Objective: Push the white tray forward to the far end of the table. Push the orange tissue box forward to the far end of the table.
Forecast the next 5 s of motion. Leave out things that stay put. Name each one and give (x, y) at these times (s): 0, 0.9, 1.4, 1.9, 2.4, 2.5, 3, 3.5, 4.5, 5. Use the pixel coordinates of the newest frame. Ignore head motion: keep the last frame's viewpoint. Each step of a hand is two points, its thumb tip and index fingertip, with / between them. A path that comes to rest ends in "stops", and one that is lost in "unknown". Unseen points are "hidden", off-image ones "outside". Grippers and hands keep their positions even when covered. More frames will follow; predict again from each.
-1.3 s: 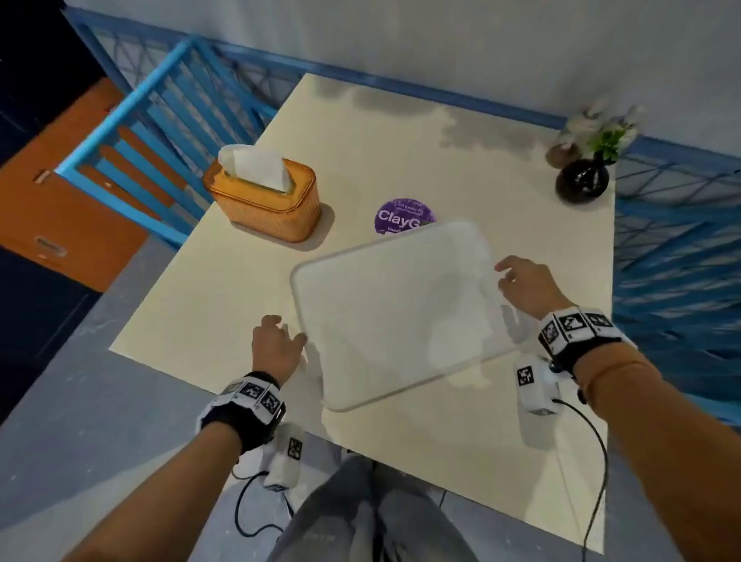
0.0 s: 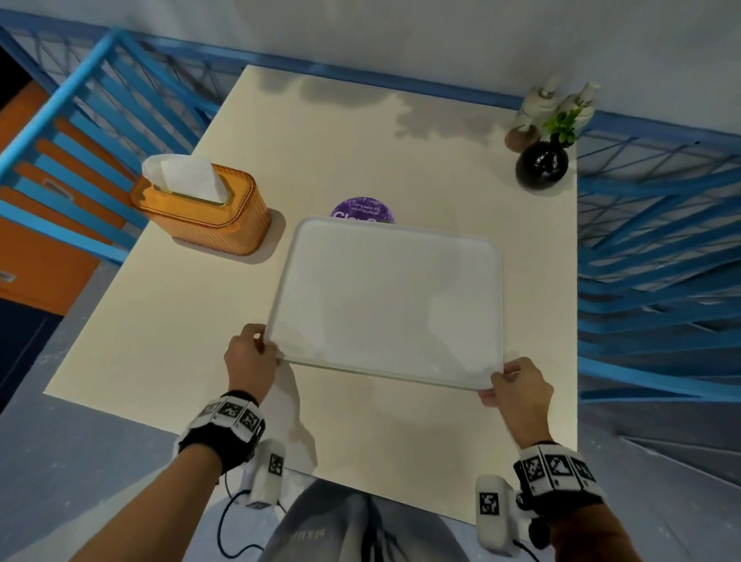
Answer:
white tray: (390, 301) (403, 174) (408, 140) (411, 140) stops
orange tissue box: (203, 206) (203, 206) (203, 206) (203, 206) (203, 206) (203, 206) (203, 206) (203, 206) (246, 101) (249, 71)
left hand: (269, 346)/(272, 335) (311, 198)/(301, 197) (322, 161)/(311, 163) (324, 160)/(314, 161) (350, 148)/(337, 122) (359, 146)/(355, 118) (164, 179)/(169, 160) (128, 197)/(134, 204) (210, 81)/(220, 97) (231, 60)/(199, 45)
right hand: (498, 377)/(499, 373) (495, 235)/(493, 231) (488, 200)/(487, 199) (484, 202)/(493, 202) (480, 177)/(483, 173) (473, 173)/(470, 167) (329, 220)/(317, 217) (237, 196)/(253, 206) (273, 102)/(279, 104) (265, 81)/(292, 57)

